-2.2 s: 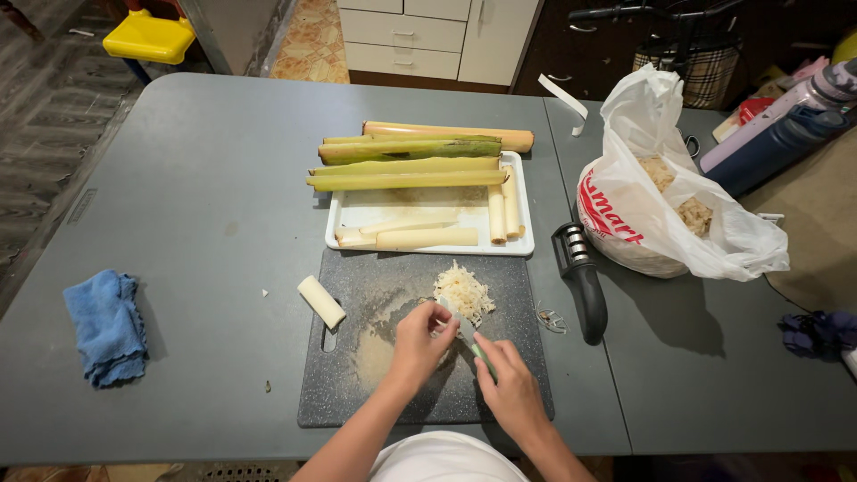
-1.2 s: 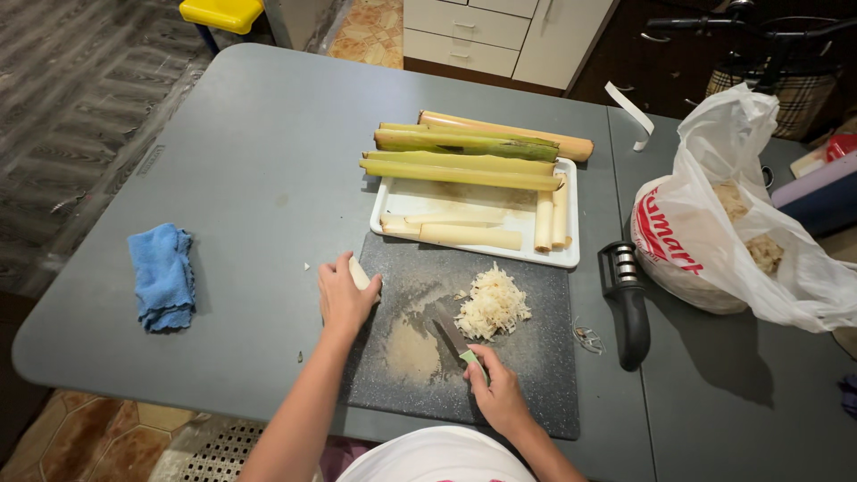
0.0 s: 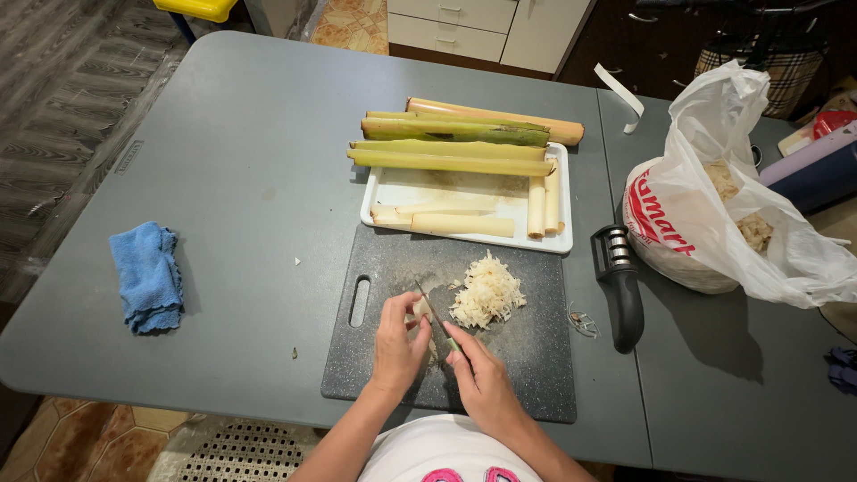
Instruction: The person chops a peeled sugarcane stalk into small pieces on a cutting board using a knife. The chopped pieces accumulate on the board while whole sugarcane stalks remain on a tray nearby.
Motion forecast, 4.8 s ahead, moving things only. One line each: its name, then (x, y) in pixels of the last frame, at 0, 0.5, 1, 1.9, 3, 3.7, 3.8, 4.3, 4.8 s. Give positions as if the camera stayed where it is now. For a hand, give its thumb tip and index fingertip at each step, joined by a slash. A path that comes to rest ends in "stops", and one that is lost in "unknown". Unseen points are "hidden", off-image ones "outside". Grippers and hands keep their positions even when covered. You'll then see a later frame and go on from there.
small knife with green handle: (441, 324) (439, 332) (442, 344) (467, 339) (461, 342) (456, 337) (458, 341) (470, 334) (484, 349)
short peeled white stalk piece: (422, 313) (418, 312) (402, 304) (388, 280) stops
thin white stalk strip: hidden hidden (427, 313) (435, 338) (441, 345) (439, 346) (439, 347) stops
left hand: (426, 319)/(416, 295) (423, 320)/(412, 298) (415, 304)/(406, 288) (439, 333)/(434, 322) (441, 330)/(437, 322) (439, 330)/(434, 324) (439, 330)/(435, 326) (450, 328)/(434, 319) (470, 279)/(470, 266)
right hand: (455, 354)/(447, 324) (455, 361)/(446, 329) (462, 370)/(452, 345) (486, 364)/(478, 341) (482, 371)/(472, 347) (475, 360)/(466, 338) (480, 367)/(471, 345) (485, 364)/(479, 337) (498, 382)/(496, 353)

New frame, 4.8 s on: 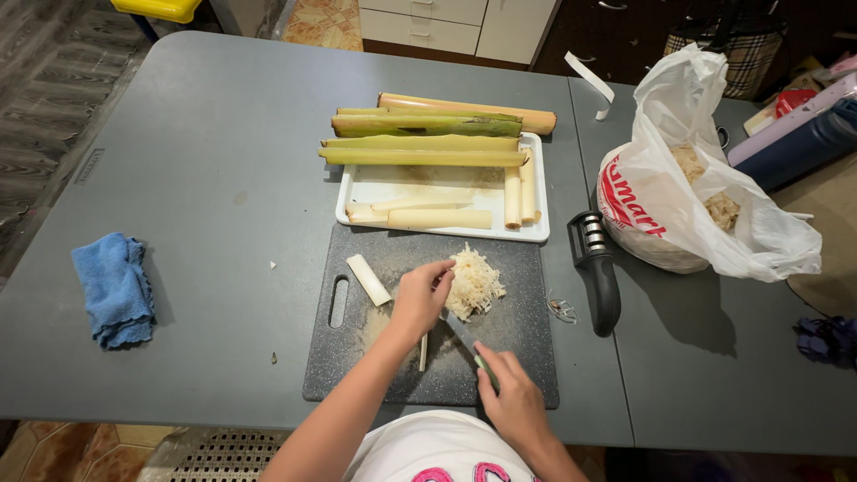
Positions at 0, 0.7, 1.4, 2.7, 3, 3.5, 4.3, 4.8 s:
small knife with green handle: (467, 341) (447, 340) (445, 336) (449, 333) (467, 322) (464, 344) (442, 330) (442, 328)
thin white stalk strip: (423, 348) (426, 330) (424, 332) (422, 329) (422, 344) (425, 327) (422, 319) (423, 319)
left hand: (452, 273)/(451, 260) (427, 330)/(421, 317) (427, 329)/(422, 315) (434, 326)/(415, 318) (449, 300)/(433, 295) (429, 334)/(417, 325) (423, 320)/(419, 310) (422, 318)/(420, 310)
right hand: (482, 374)/(480, 345) (466, 363)/(458, 345) (465, 362)/(457, 343) (461, 353)/(456, 331) (477, 355)/(478, 327) (479, 370)/(475, 346) (457, 351)/(451, 331) (460, 350)/(453, 331)

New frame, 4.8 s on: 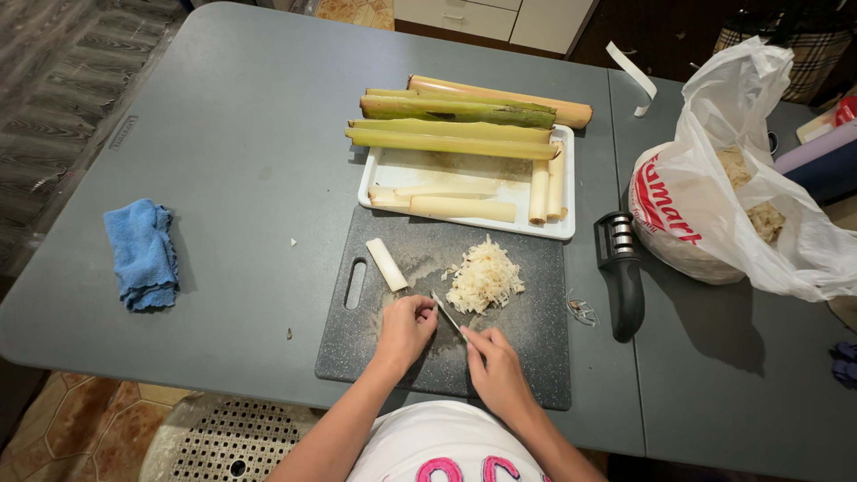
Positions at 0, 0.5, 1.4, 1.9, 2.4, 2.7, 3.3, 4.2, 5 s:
small knife with green handle: (453, 323) (451, 324) (470, 329) (466, 338) (456, 337) (449, 323) (451, 327) (445, 329) (454, 336)
left hand: (433, 311)/(431, 303) (431, 312)/(429, 308) (456, 309)/(440, 300) (438, 323)/(435, 311) (432, 324)/(432, 313) stops
right hand: (470, 346)/(463, 326) (468, 348)/(460, 328) (480, 361)/(479, 333) (484, 367)/(478, 345) (475, 362)/(469, 342) (465, 344)/(458, 324) (469, 350)/(461, 331) (463, 352)/(456, 333) (472, 357)/(463, 339)

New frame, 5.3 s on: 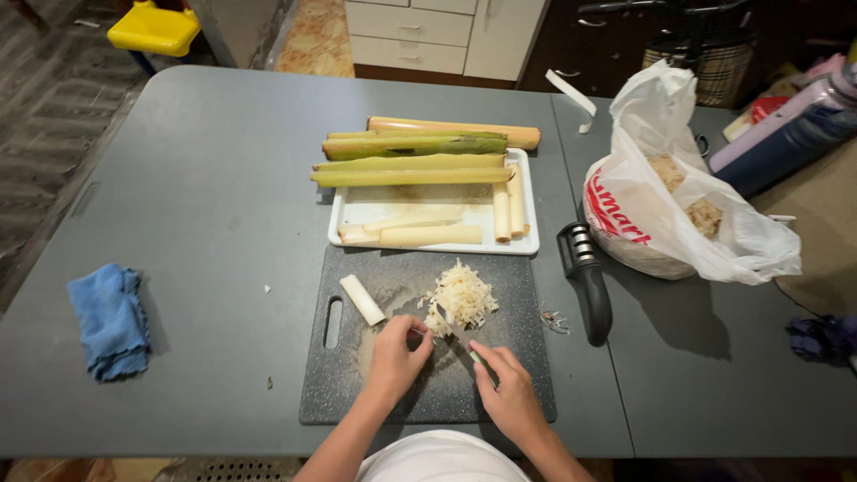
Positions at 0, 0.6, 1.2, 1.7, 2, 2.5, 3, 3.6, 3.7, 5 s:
small knife with green handle: (467, 348) (477, 353) (439, 355) (420, 321) (409, 325) (405, 329) (408, 336) (412, 345) (414, 345) (448, 343)
short peeled white stalk piece: (362, 300) (362, 300) (362, 298) (384, 301) (386, 315) (386, 319) (387, 320) (388, 323) (390, 322) (351, 297)
left hand: (430, 334)/(421, 328) (419, 292)/(418, 283) (362, 293)/(335, 279) (390, 304)/(379, 291) (391, 317)/(382, 299) (391, 320)/(381, 304) (390, 324)/(380, 306) (391, 327)/(390, 299) (392, 326)/(392, 297) (411, 338)/(397, 316)
right hand: (477, 365)/(473, 342) (484, 375)/(483, 354) (448, 369)/(447, 353) (432, 350)/(427, 319) (425, 356)/(415, 324) (424, 361)/(413, 327) (424, 364)/(414, 331) (430, 369)/(420, 343) (431, 365)/(421, 341) (467, 362)/(463, 349)

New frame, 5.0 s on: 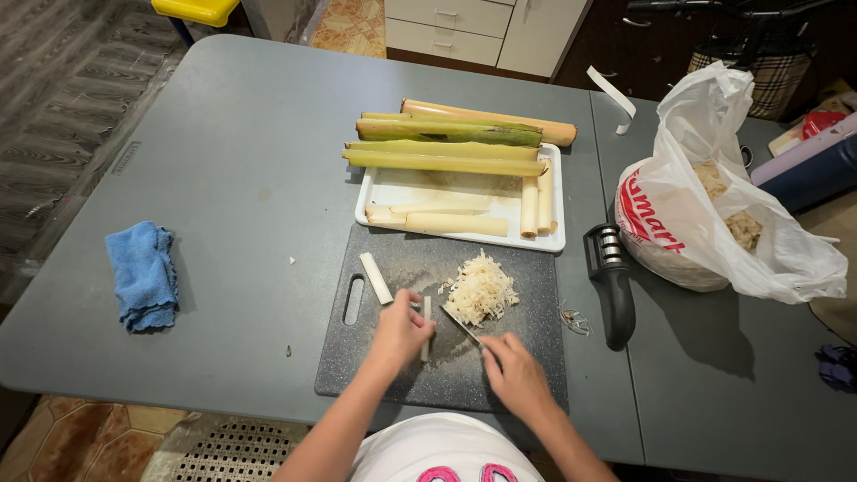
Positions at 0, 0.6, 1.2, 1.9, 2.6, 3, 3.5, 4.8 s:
small knife with green handle: (467, 332) (475, 318) (461, 334) (464, 304) (461, 321) (456, 324) (456, 322) (474, 331)
thin white stalk strip: (426, 328) (441, 329) (440, 331) (438, 330) (438, 327) (438, 329) (438, 330) (444, 343)
left hand: (431, 324)/(418, 302) (446, 325)/(433, 306) (441, 326)/(439, 305) (437, 327)/(435, 309) (437, 325)/(435, 304) (437, 325)/(436, 305) (437, 325)/(435, 306) (456, 309)/(448, 302)
right hand: (485, 353)/(482, 340) (489, 332)/(486, 323) (478, 361)/(471, 338) (479, 327)/(472, 309) (477, 345)/(470, 325) (470, 346)/(464, 327) (471, 344)/(465, 325) (486, 347)/(478, 327)

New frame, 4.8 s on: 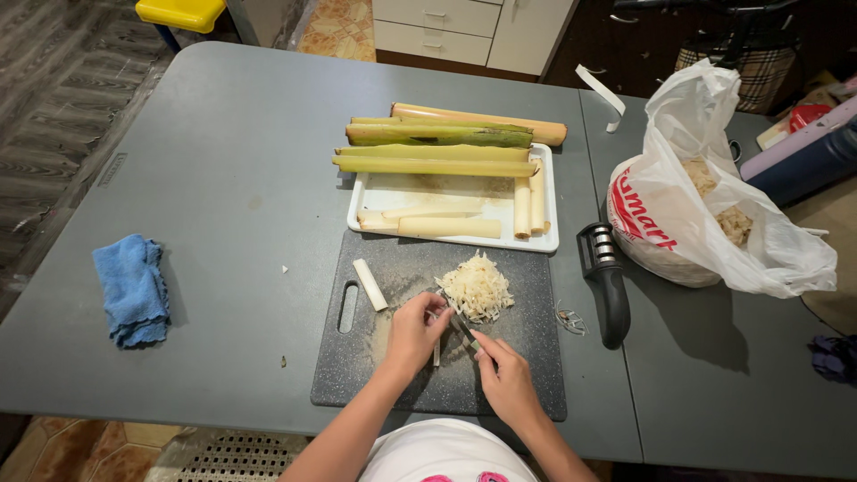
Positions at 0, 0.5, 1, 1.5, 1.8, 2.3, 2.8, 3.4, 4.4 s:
small knife with green handle: (469, 335) (489, 328) (473, 349) (455, 345) (449, 336) (452, 340) (454, 350) (460, 324) (456, 338)
left hand: (450, 313)/(442, 306) (481, 320)/(455, 277) (448, 303)/(442, 297) (435, 337)/(431, 325) (434, 337)/(430, 326) (432, 337)/(427, 331) (431, 337)/(427, 336) (453, 323)/(437, 318) (439, 342)/(437, 323)
right hand: (482, 351)/(473, 330) (497, 351)/(498, 325) (490, 375)/(485, 353) (475, 372)/(465, 351) (467, 360)/(458, 339) (473, 366)/(463, 344) (473, 375)/(464, 354) (475, 362)/(472, 334) (478, 367)/(471, 347)

